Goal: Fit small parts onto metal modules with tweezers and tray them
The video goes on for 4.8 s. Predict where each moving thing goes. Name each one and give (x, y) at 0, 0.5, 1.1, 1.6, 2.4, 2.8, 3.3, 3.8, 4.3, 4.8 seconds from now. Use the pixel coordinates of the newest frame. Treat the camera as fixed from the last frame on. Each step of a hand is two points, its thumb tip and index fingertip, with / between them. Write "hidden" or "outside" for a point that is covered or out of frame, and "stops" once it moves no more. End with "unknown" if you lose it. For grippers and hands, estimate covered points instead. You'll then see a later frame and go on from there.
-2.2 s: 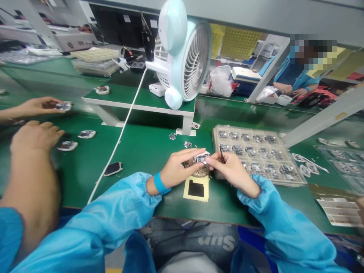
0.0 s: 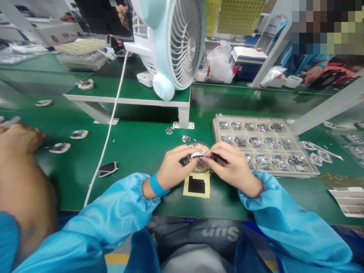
black tweezers: (217, 158) (210, 161) (208, 157) (244, 154) (206, 164) (206, 164) (222, 151) (230, 151) (220, 154) (219, 154)
white module housing: (198, 155) (192, 158) (157, 120) (154, 120) (142, 119) stops
left hand: (198, 158)/(203, 153) (196, 157)/(202, 152) (158, 120)/(158, 115) unknown
right hand: (207, 159)/(204, 156) (205, 162)/(200, 159) (206, 156)/(201, 154) (242, 151)/(225, 148) (201, 170)/(201, 166) (200, 170)/(201, 167) (215, 153)/(218, 151) (219, 152)/(221, 152) (212, 155)/(213, 154) (211, 155)/(211, 154)

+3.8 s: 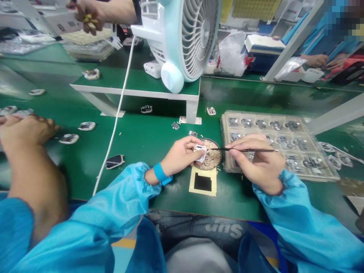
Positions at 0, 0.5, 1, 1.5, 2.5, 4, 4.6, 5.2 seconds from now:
black tweezers: (243, 150) (231, 152) (231, 152) (233, 153) hidden (228, 146) (227, 144) (225, 147)
white module housing: (200, 152) (199, 153) (200, 152) (201, 150) (212, 142) (205, 148) stops
left hand: (206, 152)/(203, 146) (206, 151)/(201, 145) (206, 151)/(202, 145) (206, 146)/(202, 144) (201, 144)/(196, 128) (199, 141)/(206, 137) (207, 152)/(207, 136) (209, 151)/(210, 139)
right hand: (231, 151)/(234, 150) (222, 153)/(224, 152) stops

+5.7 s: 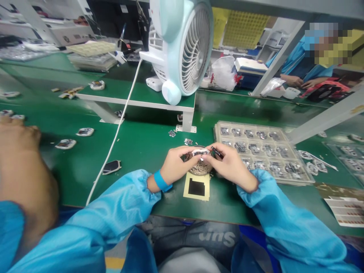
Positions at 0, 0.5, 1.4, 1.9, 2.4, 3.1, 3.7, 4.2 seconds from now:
black tweezers: (217, 152) (213, 156) (212, 158) (210, 154) (222, 156) (208, 169) (226, 154) (223, 154)
white module housing: (201, 152) (199, 154) (199, 154) (158, 118) (133, 114) stops
white module housing: (180, 118) (180, 118) (180, 118) (180, 118) (185, 130) (193, 149) (194, 152) (193, 153)
left hand: (199, 157)/(203, 151) (197, 157)/(203, 152) (197, 159)/(202, 153) (160, 119)/(158, 116) unknown
right hand: (203, 157)/(205, 153) (206, 158)/(204, 154) (205, 157)/(202, 157) (207, 155)/(203, 152) (223, 150)/(219, 156) (204, 170)/(202, 171) (220, 154)/(219, 154) (217, 155)/(216, 155)

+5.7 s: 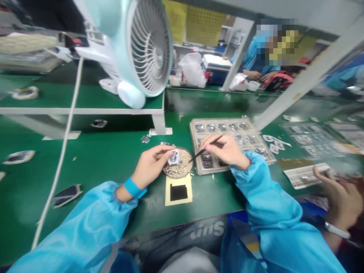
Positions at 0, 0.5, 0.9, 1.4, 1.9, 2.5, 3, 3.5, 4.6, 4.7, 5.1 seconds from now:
black tweezers: (205, 149) (276, 142) (271, 149) (200, 143) (195, 148) (195, 148) (194, 152) (195, 155) (190, 154) (193, 153) (230, 141)
white module housing: (174, 157) (169, 151) (174, 155) (172, 152) (174, 151) (177, 152) (178, 154) (178, 155) (154, 138) (134, 127) (116, 125)
left hand: (176, 151)/(176, 148) (178, 152)/(173, 145) (176, 148)/(175, 149) (169, 149)/(173, 145) (177, 162)/(176, 143) (180, 160)/(178, 144) (181, 158)/(182, 147) (180, 159)/(182, 153) (154, 140)/(155, 134) (135, 128)/(134, 126) (167, 136)/(164, 139)
right hand: (210, 143)/(207, 147) (268, 146)/(269, 146) (267, 154)/(269, 150) (185, 151)/(187, 150) (180, 154)/(184, 157) (181, 154)/(186, 150) (180, 158)/(185, 158) (181, 159)/(184, 158) (186, 156)/(184, 155) (188, 154)/(184, 152) (227, 134)/(212, 138)

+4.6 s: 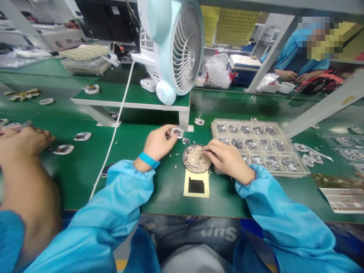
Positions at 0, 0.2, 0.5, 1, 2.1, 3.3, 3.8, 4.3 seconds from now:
black tweezers: (209, 152) (212, 151) (255, 141) (220, 153) (225, 146) (217, 150) (217, 151) (216, 153)
white module housing: (177, 133) (160, 122) (146, 119) stops
white module housing: (199, 121) (199, 121) (199, 121) hidden (191, 151) stops
left hand: (177, 135)/(178, 130) (161, 123)/(160, 121) (189, 132)/(185, 135) (204, 125)/(203, 121) (196, 157)/(196, 146) (194, 154)/(196, 148) (193, 149)/(195, 144) (193, 148)/(193, 144)
right hand: (206, 153)/(203, 151) (208, 151)/(203, 149) (253, 134)/(235, 137) (215, 155)/(214, 154) (218, 147)/(220, 146) (210, 152)/(209, 151) (210, 153)/(210, 152) (208, 155)/(208, 154)

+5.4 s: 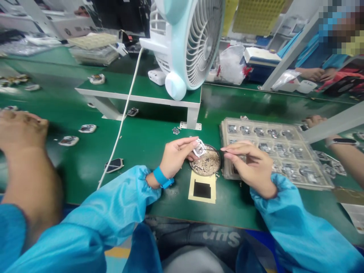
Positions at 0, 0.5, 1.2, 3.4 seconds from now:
black tweezers: (236, 154) (227, 157) (328, 165) hidden
clear plastic tray: (273, 151) (273, 151) (263, 150) hidden
left hand: (200, 143)/(199, 139) (199, 148)/(204, 144) (209, 152)/(202, 146) (202, 151)/(199, 144)
right hand: (227, 154)/(228, 154) (228, 158)/(229, 157) (307, 165)/(307, 170) unknown

